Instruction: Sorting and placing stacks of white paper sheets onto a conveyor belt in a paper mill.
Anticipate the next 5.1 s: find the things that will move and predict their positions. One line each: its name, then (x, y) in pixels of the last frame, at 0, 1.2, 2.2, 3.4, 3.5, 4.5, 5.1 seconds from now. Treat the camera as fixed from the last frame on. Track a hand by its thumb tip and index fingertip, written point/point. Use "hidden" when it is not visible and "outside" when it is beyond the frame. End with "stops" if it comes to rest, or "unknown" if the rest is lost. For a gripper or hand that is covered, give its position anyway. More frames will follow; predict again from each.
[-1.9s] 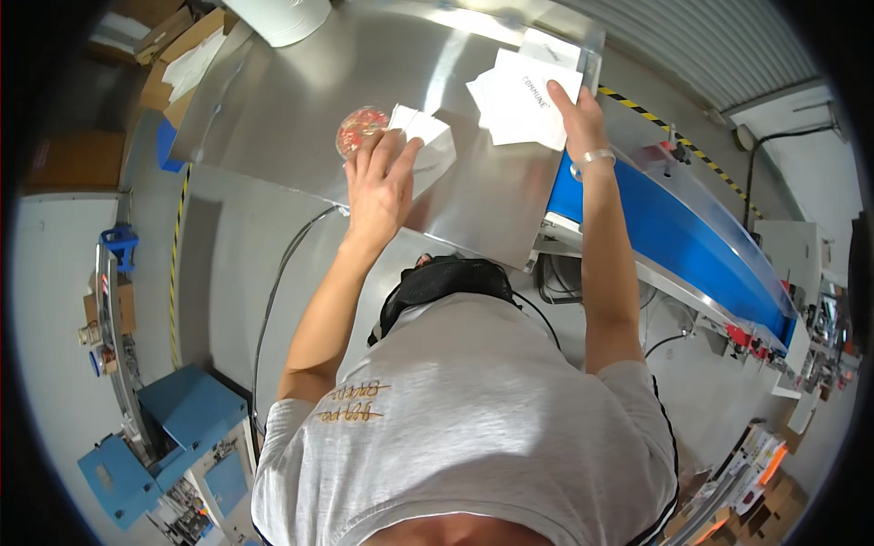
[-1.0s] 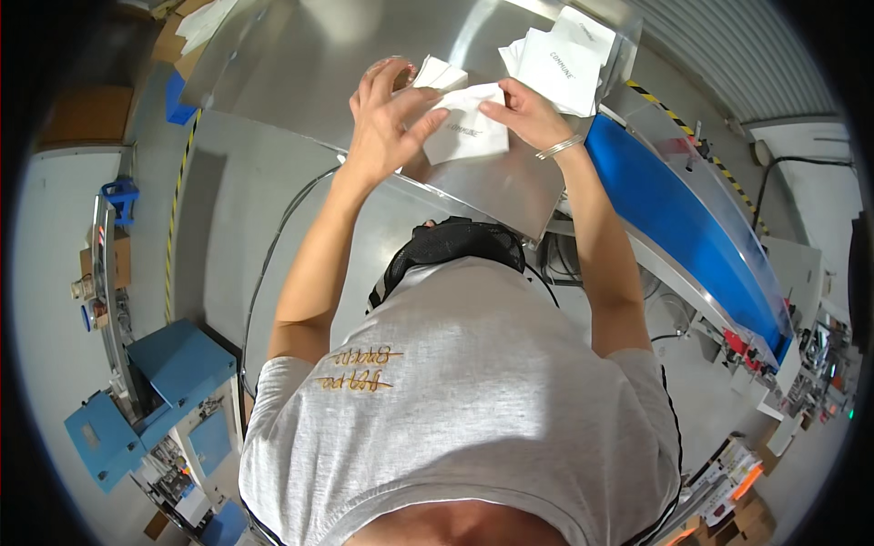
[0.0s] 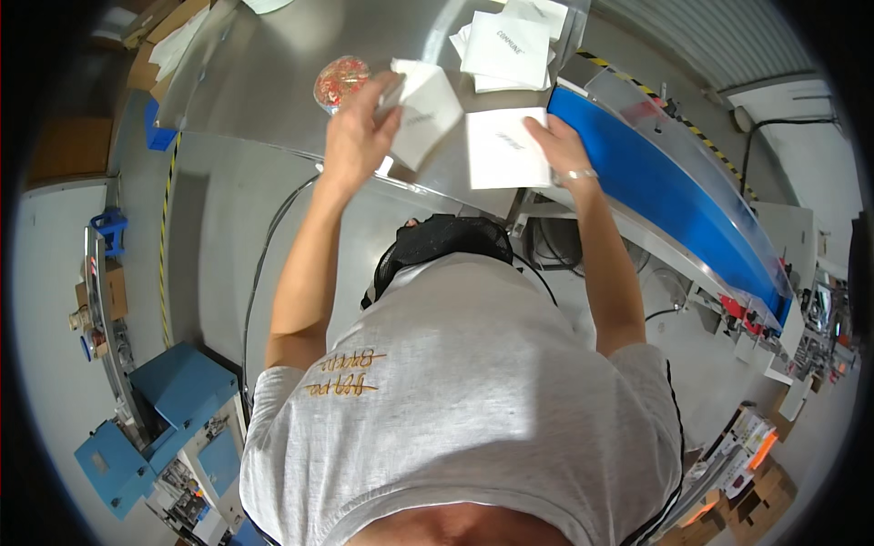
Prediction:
small stack of white napkins: (507, 147) (726, 243) (726, 243) hidden hidden hidden hidden
small stack of white napkins: (427, 112) (587, 146) (784, 309) (784, 309) (784, 309) hidden hidden
small stack of white napkins: (403, 82) (430, 118) (453, 144) (671, 192) (696, 215) (696, 215) hidden
small stack of white printed napkins: (508, 48) (508, 48) (508, 48) (508, 48) (511, 48) (522, 87) (488, 136)
left hand: (400, 112)/(397, 79) (412, 119)/(406, 101) (421, 155)/(429, 123) (451, 82)/(445, 83) (461, 48)/(453, 58) (488, 92)/(488, 75) (459, 139)/(457, 121)
right hand: (533, 120)/(535, 129) (610, 140)/(614, 142) (464, 158)/(458, 129) (672, 182)/(693, 185) (629, 145)/(640, 136) (546, 91)/(535, 84) (515, 132)/(525, 113)

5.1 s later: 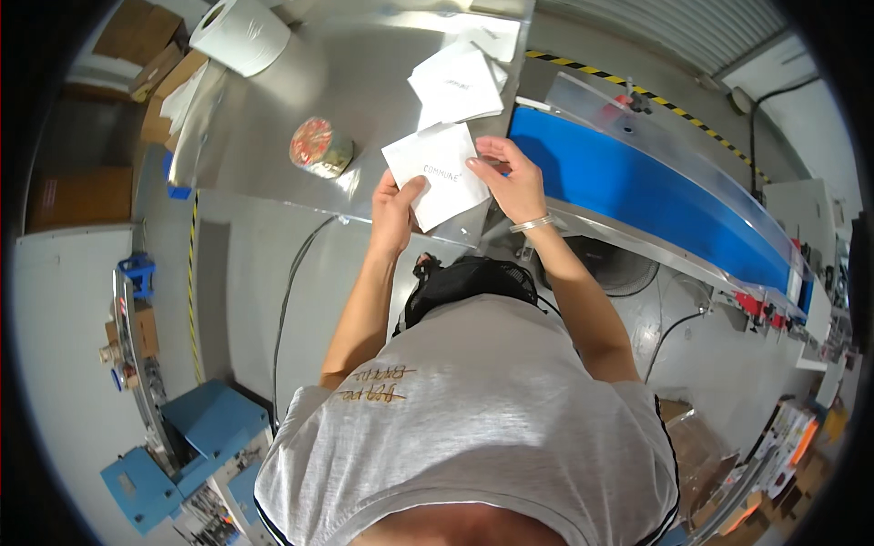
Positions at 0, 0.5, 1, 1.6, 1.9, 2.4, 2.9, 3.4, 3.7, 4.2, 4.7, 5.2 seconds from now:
small stack of white printed napkins: (436, 173) (394, 206) (397, 209) (399, 210) (386, 224) (385, 201) (395, 216) (397, 209) (454, 188) (646, 186) (727, 241) (727, 241)
loose pile of white napkins: (457, 83) (457, 83) (457, 83) (457, 83) (457, 83) (457, 83) (457, 83) (457, 83) (457, 83) (457, 83) (450, 119) (434, 302)
few white printed napkins: hidden hidden hidden (459, 136) (426, 172) hidden hidden hidden hidden hidden hidden hidden
left hand: (422, 178)/(419, 161) (397, 211)/(389, 191) (363, 208)/(387, 198) (393, 211)/(388, 198) (386, 208)/(390, 195) (398, 214)/(387, 190) (414, 229)/(387, 198) (408, 222)/(393, 201) (445, 178)/(446, 167) (440, 94)/(411, 77) (444, 117)/(445, 94) (433, 286)/(464, 273)
right hand: (472, 163)/(481, 142) (435, 180)/(437, 165) (437, 170)/(441, 163) (478, 127)/(485, 112) (459, 151)/(453, 140) (433, 198)/(433, 144) (435, 232)/(424, 157) (429, 224)/(420, 166) (487, 160)/(484, 164) (655, 176)/(675, 176) (510, 195)/(519, 186) (463, 342)/(490, 321)

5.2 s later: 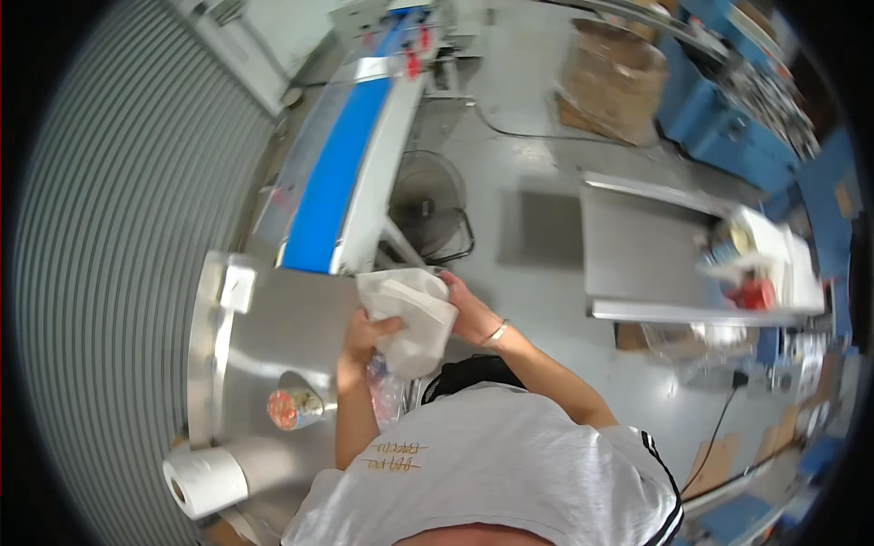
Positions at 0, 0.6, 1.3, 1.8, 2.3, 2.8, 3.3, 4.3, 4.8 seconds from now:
loose pile of white napkins: (407, 318) (668, 387) hidden hidden hidden hidden hidden hidden hidden
red can: (752, 293) (752, 293) (752, 293) (734, 283) (716, 273) stops
thick bunch of white napkins: hidden (777, 279) (777, 279) (777, 279) (759, 272) (783, 276) (777, 280) (761, 275) (757, 273)
left hand: (399, 324)/(393, 302) (658, 381)/(654, 370) (730, 353)/(728, 352) (733, 294)/(742, 266) (729, 251)/(719, 261) (780, 272)/(757, 246) (781, 286)/(770, 248) (758, 280)/(751, 246) (757, 279)/(747, 248)
right hand: (444, 290)/(439, 276) (684, 403)/(680, 395) (701, 412)/(699, 412) (733, 312)/(732, 297) (784, 302)/(785, 296) (785, 288)/(786, 282) stops

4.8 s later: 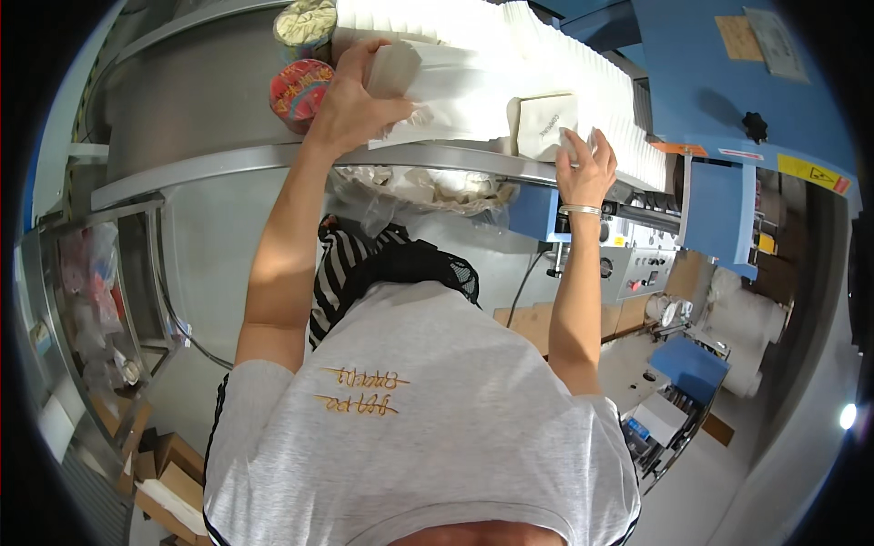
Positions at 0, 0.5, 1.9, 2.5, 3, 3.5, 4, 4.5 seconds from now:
red can: (303, 94) (303, 94) (303, 94) (303, 94) (347, 111) (533, 122) (542, 114) (511, 75)
thick bunch of white napkins: (423, 93) (419, 170) (388, 172) (423, 180) hidden hidden hidden hidden
left hand: (409, 102)/(391, 48) (370, 151)/(375, 121) (363, 188)/(380, 155) (377, 197)/(390, 184) (361, 123)/(352, 78) (531, 148)/(532, 103) (525, 151)/(529, 100) (330, 26)/(311, 4)
right hand: (562, 155)/(566, 134) (551, 160)/(564, 134) (549, 143)/(557, 131) (535, 153)/(558, 135) (534, 153)/(554, 132) (541, 153)/(558, 128) (540, 161)/(553, 139) (361, 106)/(368, 94)

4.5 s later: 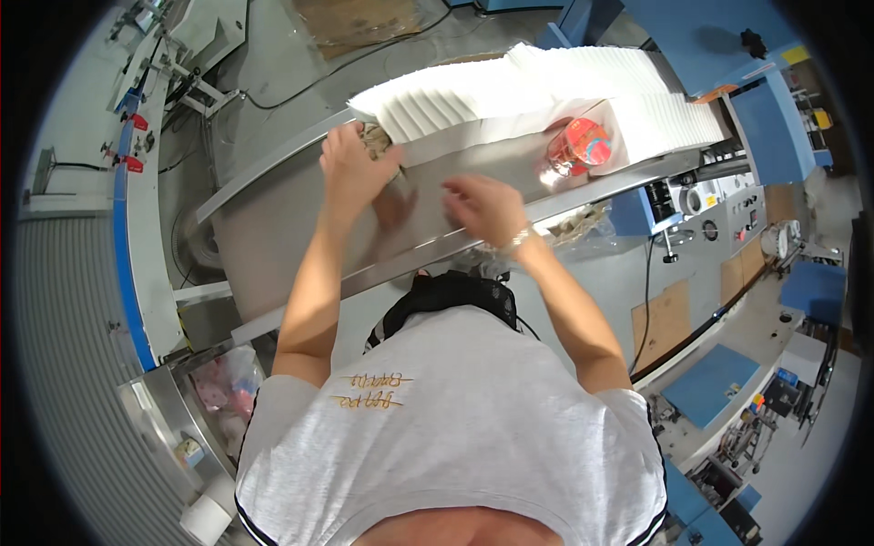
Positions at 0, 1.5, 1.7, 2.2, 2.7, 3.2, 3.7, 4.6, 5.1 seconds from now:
can with pale yellow top: (377, 147) (332, 211) stops
long stack of white napkins: (440, 109) (450, 110) (449, 111) (448, 109) (448, 109) (447, 108) (446, 115) (410, 128) (347, 152)
left hand: (389, 141)/(360, 127) (391, 93)/(373, 112) (390, 95)/(372, 113) (386, 96)/(374, 114) (388, 96)/(375, 113) (387, 96)/(377, 112) (390, 101)/(374, 120) (384, 121)/(382, 123) (308, 145)/(318, 144)
right hand: (454, 197)/(453, 184) (509, 75)/(515, 72) (508, 75)/(516, 69) (509, 72)/(515, 71) (505, 69)/(516, 69) (506, 71)/(515, 68) (507, 75)/(506, 76) (446, 110)/(477, 107) (378, 115)/(414, 132)

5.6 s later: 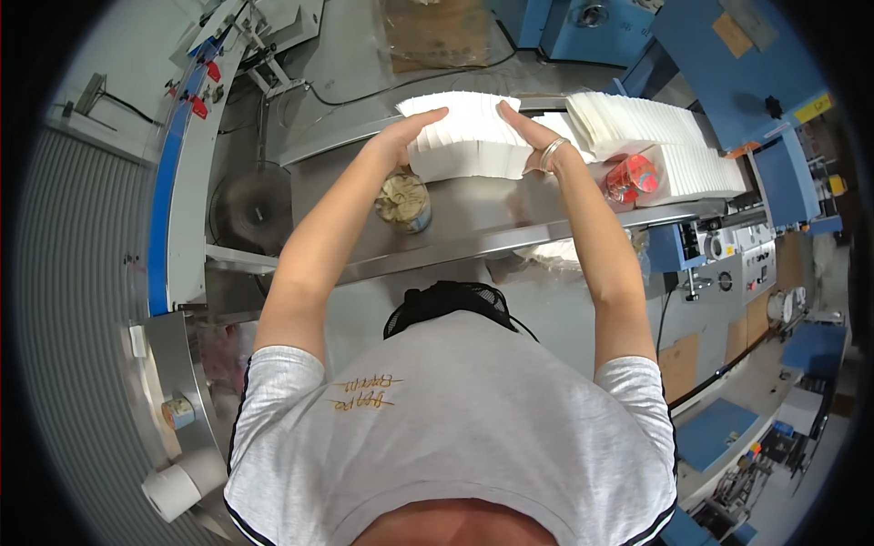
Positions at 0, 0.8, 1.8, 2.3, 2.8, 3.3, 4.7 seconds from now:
long stack of white napkins: (466, 135) (210, 259) (174, 378) (175, 390) (176, 397) (175, 394) (169, 399)
small stack of white napkins: hidden hidden hidden hidden hidden (168, 358) (174, 299)
left hand: (442, 109)/(448, 121) (182, 274)/(194, 255) (167, 404)/(170, 426) (158, 392)/(155, 397) (162, 363)/(156, 365) (164, 383)/(156, 383) (170, 360)/(158, 370)
right hand: (499, 102)/(494, 124) (183, 218)/(210, 221) (151, 357)/(162, 345) (151, 361)/(164, 350) (149, 361)/(163, 355) (152, 361)/(163, 356) (165, 286)/(173, 283)

